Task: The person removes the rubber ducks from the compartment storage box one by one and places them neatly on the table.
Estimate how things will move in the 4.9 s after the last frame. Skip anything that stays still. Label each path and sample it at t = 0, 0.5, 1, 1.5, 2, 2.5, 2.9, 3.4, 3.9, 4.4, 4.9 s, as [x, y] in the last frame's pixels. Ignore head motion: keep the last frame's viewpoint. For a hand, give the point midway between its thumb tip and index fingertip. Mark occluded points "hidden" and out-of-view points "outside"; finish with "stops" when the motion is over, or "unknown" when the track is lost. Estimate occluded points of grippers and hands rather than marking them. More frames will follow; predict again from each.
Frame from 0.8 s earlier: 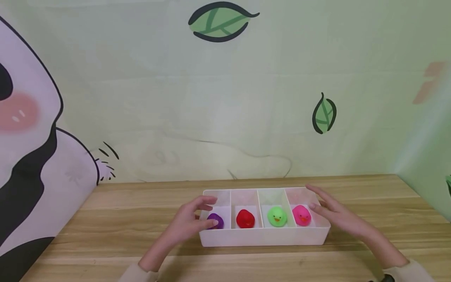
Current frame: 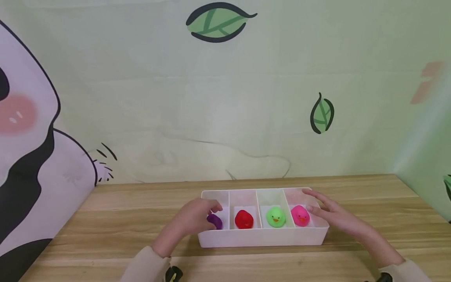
purple rubber duck: [215, 222] [215, 222] [218, 220] [211, 208] [188, 199] [165, 199] [154, 198] [148, 200] stops
left hand: [216, 213] [216, 216] [218, 214] [210, 202] [188, 192] [168, 190] [158, 189] [152, 190] [150, 191] [150, 188] [160, 189]

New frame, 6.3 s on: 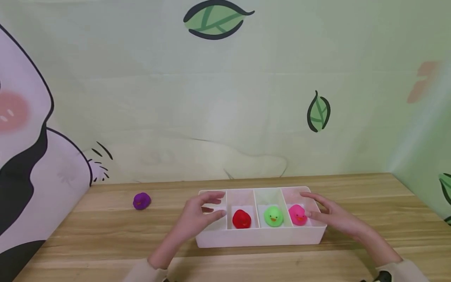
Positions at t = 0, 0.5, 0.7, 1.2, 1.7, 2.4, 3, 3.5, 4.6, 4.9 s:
red rubber duck: [242, 219] [242, 219] [242, 219] [242, 219] [243, 218] [243, 214] [241, 206] [223, 203] [164, 204] [150, 205]
left hand: [223, 198] [239, 203] [242, 203] [245, 208] [244, 209] [240, 204] [237, 197] [219, 195] [165, 195] [152, 196]

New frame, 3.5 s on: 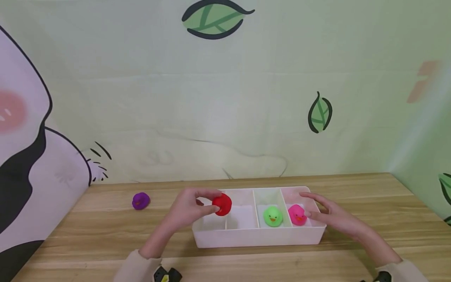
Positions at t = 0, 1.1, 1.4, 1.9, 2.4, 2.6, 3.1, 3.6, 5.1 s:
red rubber duck: [222, 204] [162, 205] [148, 206] [129, 209] [122, 212] [122, 212] [123, 208] [123, 205] [122, 205]
left hand: [218, 197] [164, 197] [151, 197] [134, 199] [127, 202] [127, 201] [128, 198] [127, 196] [160, 192]

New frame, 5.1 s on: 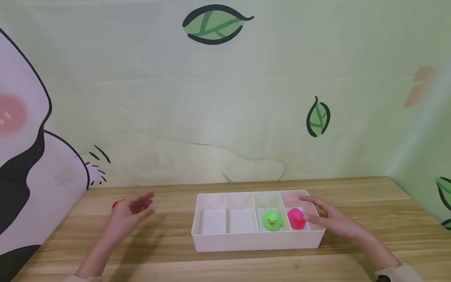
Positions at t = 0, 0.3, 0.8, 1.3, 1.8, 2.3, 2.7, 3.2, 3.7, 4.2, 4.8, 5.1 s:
green rubber duck: [273, 220] [273, 220] [273, 220] [273, 220] [273, 220] [273, 220] [273, 220] [274, 221] [274, 222] [272, 220] [265, 212] [256, 208]
left hand: [158, 195] [171, 195] [194, 197] [223, 197] [247, 200] [263, 205] [269, 208] [268, 212] [268, 213] [268, 211] [261, 206] [250, 202]

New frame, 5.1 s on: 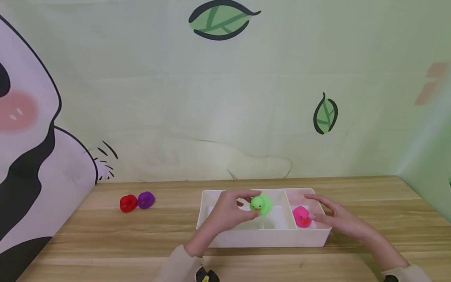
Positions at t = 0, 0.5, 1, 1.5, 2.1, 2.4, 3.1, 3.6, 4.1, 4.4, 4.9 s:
green rubber duck: [261, 205] [236, 201] [206, 199] [178, 208] [157, 212] [150, 214] [141, 218] stops
left hand: [255, 199] [232, 196] [205, 195] [179, 202] [160, 206] [153, 207] [145, 210] [142, 211] [142, 207] [151, 203] [174, 206]

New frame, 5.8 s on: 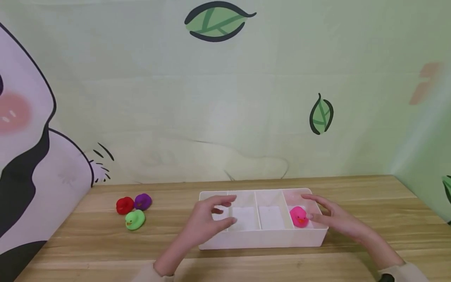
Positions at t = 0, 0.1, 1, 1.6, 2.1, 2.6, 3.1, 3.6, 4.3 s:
pink rubber duck: [300, 217] [300, 217] [300, 217] [300, 217] [302, 218] [303, 214] [301, 208] [292, 203] [252, 203]
left hand: [234, 202] [240, 202] [289, 204] [299, 208] [295, 211] [298, 209] [297, 201] [285, 198] [247, 198]

